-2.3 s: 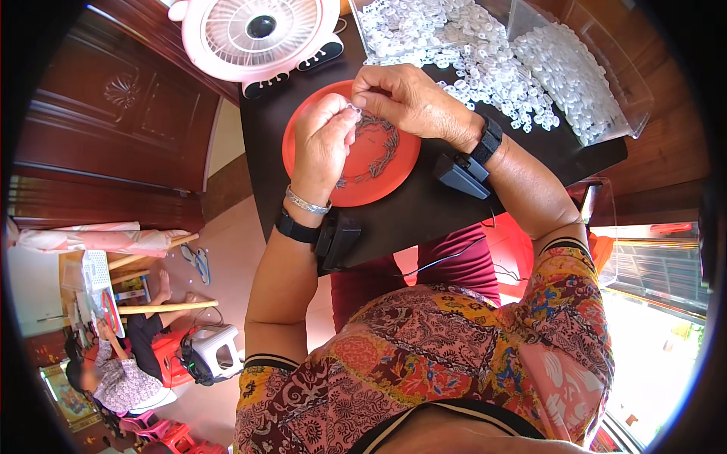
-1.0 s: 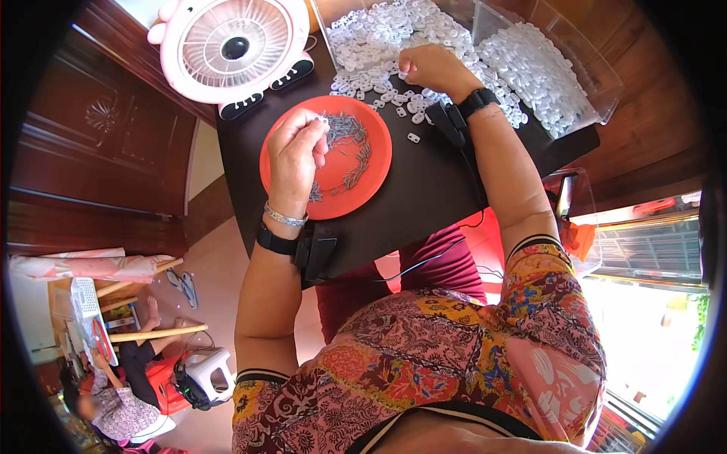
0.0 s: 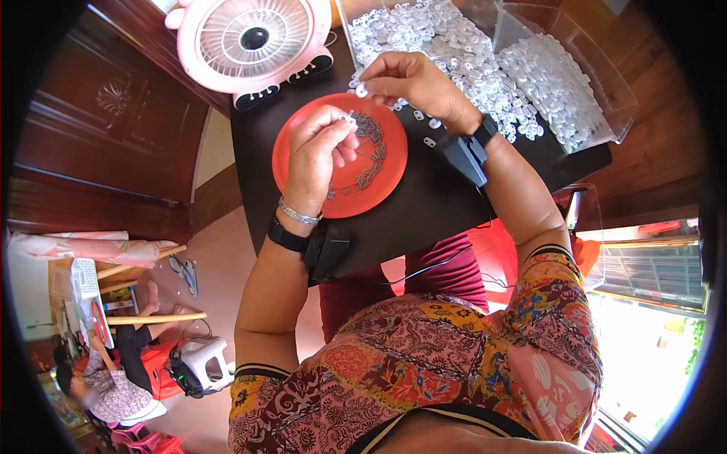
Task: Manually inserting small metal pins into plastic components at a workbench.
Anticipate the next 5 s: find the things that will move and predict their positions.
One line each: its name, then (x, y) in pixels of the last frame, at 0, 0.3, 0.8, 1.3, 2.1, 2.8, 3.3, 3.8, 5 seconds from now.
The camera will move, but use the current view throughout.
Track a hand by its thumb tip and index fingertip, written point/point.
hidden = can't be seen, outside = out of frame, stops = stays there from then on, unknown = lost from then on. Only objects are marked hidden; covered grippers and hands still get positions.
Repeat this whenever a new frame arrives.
white two-hole plastic cap: (361, 90) (348, 110) (349, 104) (347, 103) (344, 107) (344, 116) (345, 119) hidden hidden
left hand: (343, 120)/(352, 132) (338, 116)/(350, 125) (335, 116)/(344, 128) (340, 119)/(342, 135) (338, 119)/(343, 135) (335, 114)/(347, 123) (329, 115)/(343, 126) (329, 119)/(342, 132) (334, 114)/(345, 130)
right hand: (369, 86)/(364, 83) (355, 105)/(353, 105) (354, 99)/(349, 99) (352, 98)/(348, 98) (350, 106)/(346, 103) (347, 138)/(339, 115) (344, 136)/(338, 115) (344, 134)/(339, 121) (417, 84)/(417, 80)

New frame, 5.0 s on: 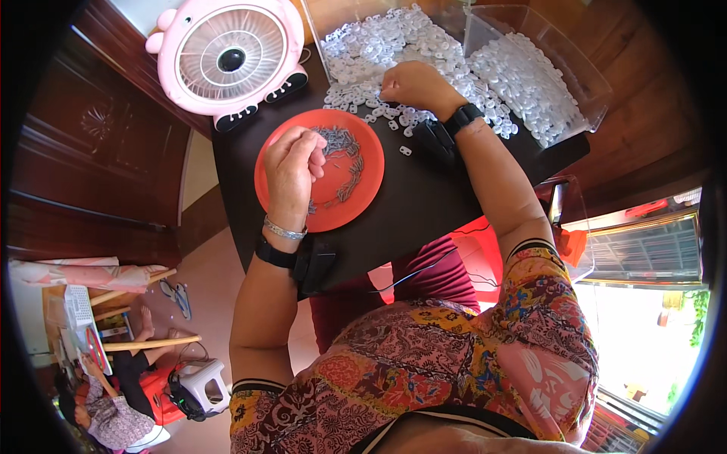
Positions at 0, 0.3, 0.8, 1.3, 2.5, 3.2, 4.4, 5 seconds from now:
small white plastic piece: hidden (376, 88) (327, 136) (316, 135) (313, 134) (326, 133) (332, 141) (324, 136)
left hand: (308, 131)/(320, 146) (313, 131)/(324, 144) (326, 135)/(332, 147) (315, 137)/(321, 148) (309, 134)/(316, 146) (323, 134)/(329, 146) (328, 142)/(334, 151) (321, 138)/(326, 151)
right hand: (389, 95)/(389, 90) (379, 93)/(381, 91) (336, 132)/(340, 134) (351, 157)/(348, 149) (337, 153)/(333, 145) (327, 117)/(327, 127) (327, 132)/(340, 134) (410, 92)/(409, 89)

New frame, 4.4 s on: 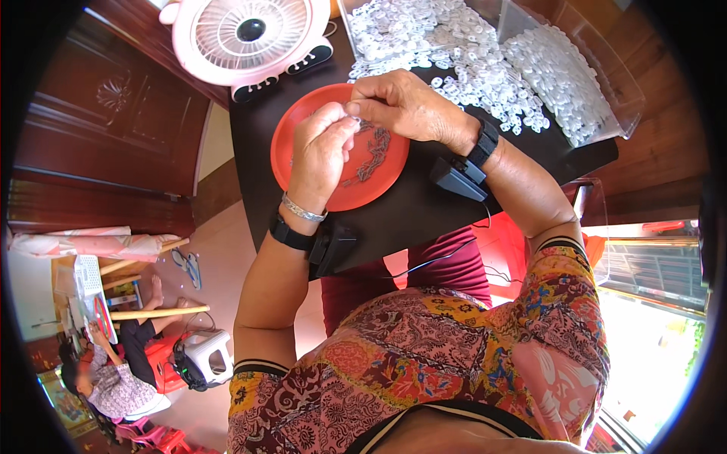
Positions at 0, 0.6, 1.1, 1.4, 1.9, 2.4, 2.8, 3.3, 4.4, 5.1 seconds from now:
small white plastic piece: (356, 118) (348, 112) (352, 113) (343, 110) (340, 112) (349, 114) (349, 114) (342, 110) (340, 109) (344, 117)
white two-hole plastic cap: hidden (433, 77) (371, 95) (351, 112) (350, 115) (354, 109) (345, 99) (348, 96) (343, 105) (348, 114)
left hand: (352, 119)/(358, 129) (345, 114)/(349, 128) (343, 112)/(351, 128) (335, 108)/(348, 121) (331, 111)/(342, 125) (338, 113)/(349, 126) (341, 112)/(351, 126) (339, 112)/(344, 127) (335, 111)/(349, 121) (333, 111)/(353, 116)
right hand: (351, 108)/(365, 112) (441, 74)/(439, 71) (376, 94)/(367, 89) (360, 112)/(354, 106) (358, 123)/(349, 111) (352, 103)/(341, 104) (351, 104)/(336, 97) (357, 95)/(349, 90) (350, 118)/(344, 105) (349, 128)/(341, 108)

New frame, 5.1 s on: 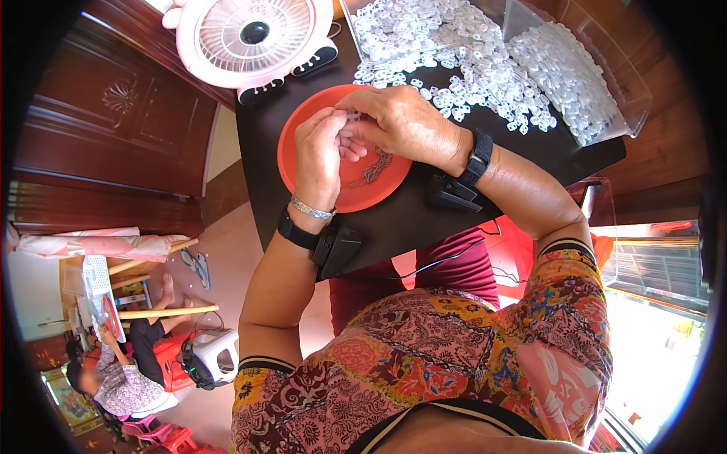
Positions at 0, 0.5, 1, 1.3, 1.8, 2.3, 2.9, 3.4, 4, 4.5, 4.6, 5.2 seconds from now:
small white plastic piece: hidden hidden hidden hidden hidden (397, 87) (357, 116) (330, 106) (342, 112) (350, 112) stops
small metal pin: hidden hidden hidden hidden hidden hidden hidden hidden hidden hidden (359, 126) (358, 111)
left hand: (339, 112)/(359, 116) (337, 111)/(357, 116) (339, 109)/(358, 118) (338, 111)/(356, 119) (347, 111)/(364, 122) (350, 112)/(366, 123) (346, 109)/(357, 125) (323, 105)/(333, 116) (336, 110)/(344, 123) (345, 111)/(350, 126) stops
right hand: (354, 129)/(346, 109) (355, 123)/(348, 109) outside (434, 72)/(433, 69) (438, 85)/(436, 84) (405, 93)/(401, 86) (365, 122)/(360, 111) (376, 140)/(375, 137) (375, 136)/(369, 126) (365, 131)/(355, 128) (363, 128)/(355, 126) (366, 113)/(356, 112)

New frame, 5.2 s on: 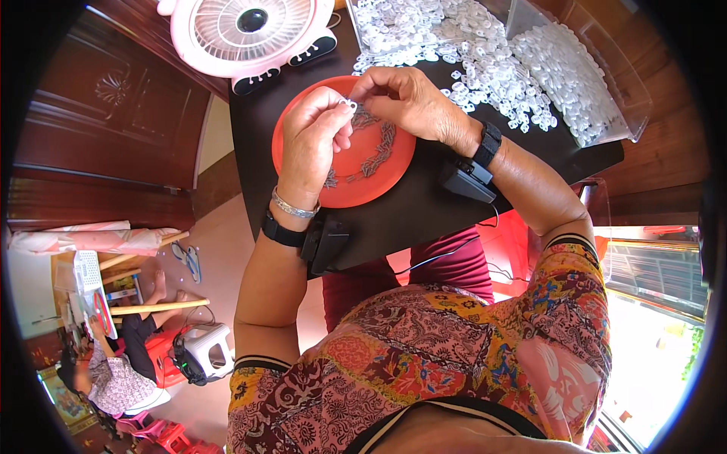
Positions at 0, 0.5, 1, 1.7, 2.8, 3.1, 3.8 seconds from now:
small white plastic piece: (349, 104) (355, 107) (356, 106) (355, 106) (365, 114) (362, 113) (354, 108)
left hand: (344, 104)/(349, 119) (350, 105)/(358, 113) (348, 106)/(358, 113) (346, 105)/(357, 114) (361, 116)/(361, 128) (357, 114)/(358, 125) (348, 107)/(350, 124)
right hand: (366, 106)/(356, 104) (360, 100)/(349, 99) (359, 108)/(353, 102) (363, 105)/(362, 105) (367, 104)/(377, 106) (368, 97)/(381, 100) (450, 81)/(450, 79)

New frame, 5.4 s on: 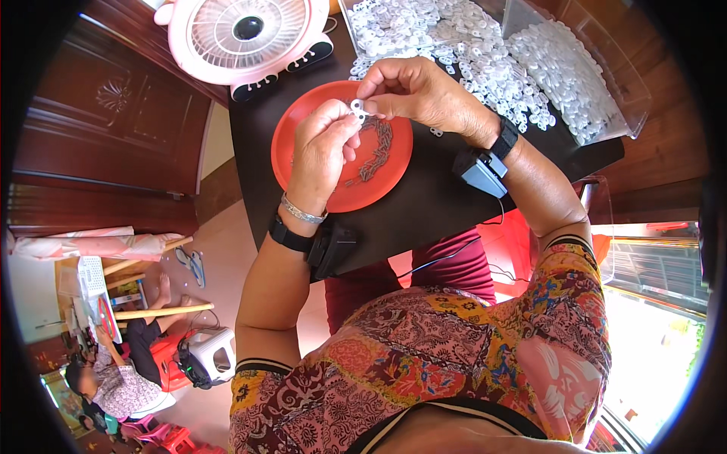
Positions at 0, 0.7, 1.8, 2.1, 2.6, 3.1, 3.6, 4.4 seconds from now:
small white plastic piece: hidden hidden hidden hidden hidden (379, 80) (353, 108) (347, 107)
left hand: (353, 115)/(357, 131) (348, 112)/(361, 120) (339, 115)/(354, 128) (328, 110)/(348, 119) (342, 111)/(358, 123) (340, 105)/(355, 118) (347, 112)/(359, 121) (348, 107)/(361, 122)
right hand: (368, 108)/(362, 101) (361, 132)/(352, 108) (355, 133)/(354, 119) (426, 33)/(426, 17) (419, 64)/(415, 58) (386, 85)/(387, 80) (363, 110)/(360, 101) (355, 101)/(351, 103)

